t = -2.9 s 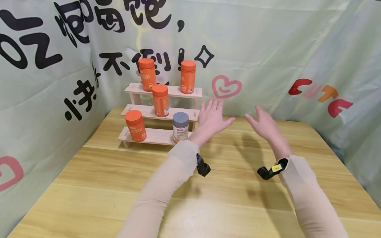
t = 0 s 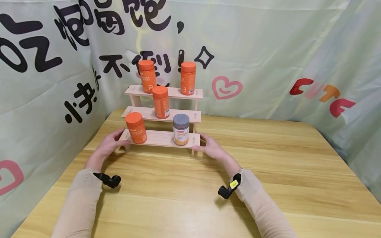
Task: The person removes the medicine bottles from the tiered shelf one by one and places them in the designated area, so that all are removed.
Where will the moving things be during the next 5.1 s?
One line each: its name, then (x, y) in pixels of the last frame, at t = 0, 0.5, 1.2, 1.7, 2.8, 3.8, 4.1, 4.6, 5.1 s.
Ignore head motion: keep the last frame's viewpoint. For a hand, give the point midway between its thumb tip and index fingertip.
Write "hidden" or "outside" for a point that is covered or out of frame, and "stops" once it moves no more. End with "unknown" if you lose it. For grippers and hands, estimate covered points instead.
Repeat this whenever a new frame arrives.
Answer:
three-tier wooden shelf: (161, 116) (163, 118) (177, 121) (188, 122) (199, 126) stops
small orange bottle: (188, 79) (190, 79) (204, 81) (216, 83) (229, 86) stops
tall orange bottle: (148, 77) (149, 77) (163, 80) (175, 81) (186, 83) stops
tall orange bottle with barcode: (161, 102) (163, 103) (177, 106) (190, 107) (202, 111) stops
white bottle with gray cap: (181, 130) (184, 131) (199, 135) (211, 136) (224, 141) stops
short wide orange bottle: (136, 128) (138, 129) (152, 133) (164, 134) (175, 139) stops
left hand: (129, 135) (131, 136) (142, 140) (152, 141) (160, 145) stops
right hand: (198, 140) (201, 141) (215, 145) (227, 147) (240, 152) (263, 99) (249, 86) (236, 80) (232, 79)

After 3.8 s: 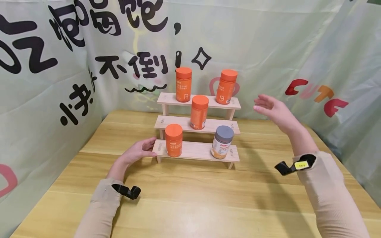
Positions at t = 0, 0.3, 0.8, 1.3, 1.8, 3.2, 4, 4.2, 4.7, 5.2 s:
small orange bottle: (226, 87) (226, 87) (226, 87) (226, 87) (231, 88) (259, 118) (262, 133) (261, 134) (261, 135) (265, 133)
right hand: (260, 100) (247, 86) (233, 81) (229, 79) (235, 81) (265, 113) (268, 129) (268, 130) (268, 130) (276, 129)

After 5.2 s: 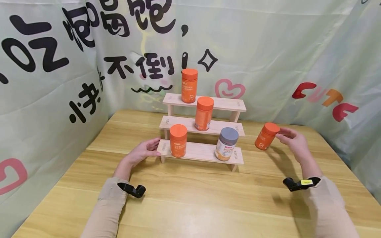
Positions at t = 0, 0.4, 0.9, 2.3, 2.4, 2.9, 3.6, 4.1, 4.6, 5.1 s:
tall orange bottle: (189, 86) (189, 86) (189, 86) (189, 86) (189, 86) (189, 86) (189, 86) (197, 82) (222, 77) (253, 83)
right hand: (282, 132) (293, 121) (286, 100) (209, 77) (205, 76) (194, 75) (191, 77) (200, 73) (227, 67) (259, 73)

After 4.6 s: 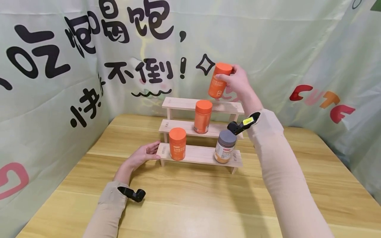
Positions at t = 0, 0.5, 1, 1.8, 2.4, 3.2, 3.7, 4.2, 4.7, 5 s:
tall orange bottle: (220, 81) (249, 86) (281, 101) (297, 130) (294, 140) (293, 142) (289, 142) stops
right hand: (224, 71) (255, 76) (287, 92) (304, 123) (300, 135) (302, 135) (317, 132) (305, 117) (277, 106) (260, 101)

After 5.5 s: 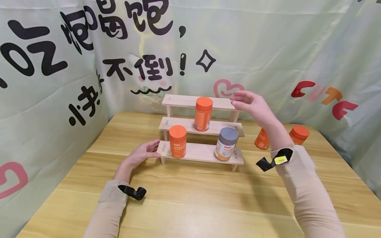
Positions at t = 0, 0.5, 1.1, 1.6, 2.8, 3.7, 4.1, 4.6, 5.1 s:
tall orange bottle with barcode: (203, 114) (203, 114) (203, 113) (204, 113) (256, 105) (294, 134) (291, 142) (287, 147) (285, 147)
right hand: (235, 98) (219, 99) (206, 102) (207, 103) (264, 95) (304, 122) (302, 134) (297, 139) (295, 140)

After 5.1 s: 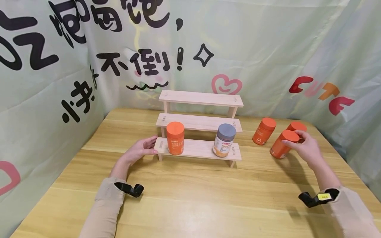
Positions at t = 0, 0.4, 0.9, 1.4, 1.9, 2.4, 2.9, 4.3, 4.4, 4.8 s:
white bottle with gray cap: (224, 140) (224, 140) (224, 140) (224, 140) (224, 140) (224, 140) (224, 140) (233, 138) (236, 138) (251, 138)
right hand: (293, 136) (295, 136) (301, 128) (294, 120) (265, 118) (240, 124) (231, 132) (239, 130) (241, 130) (259, 130)

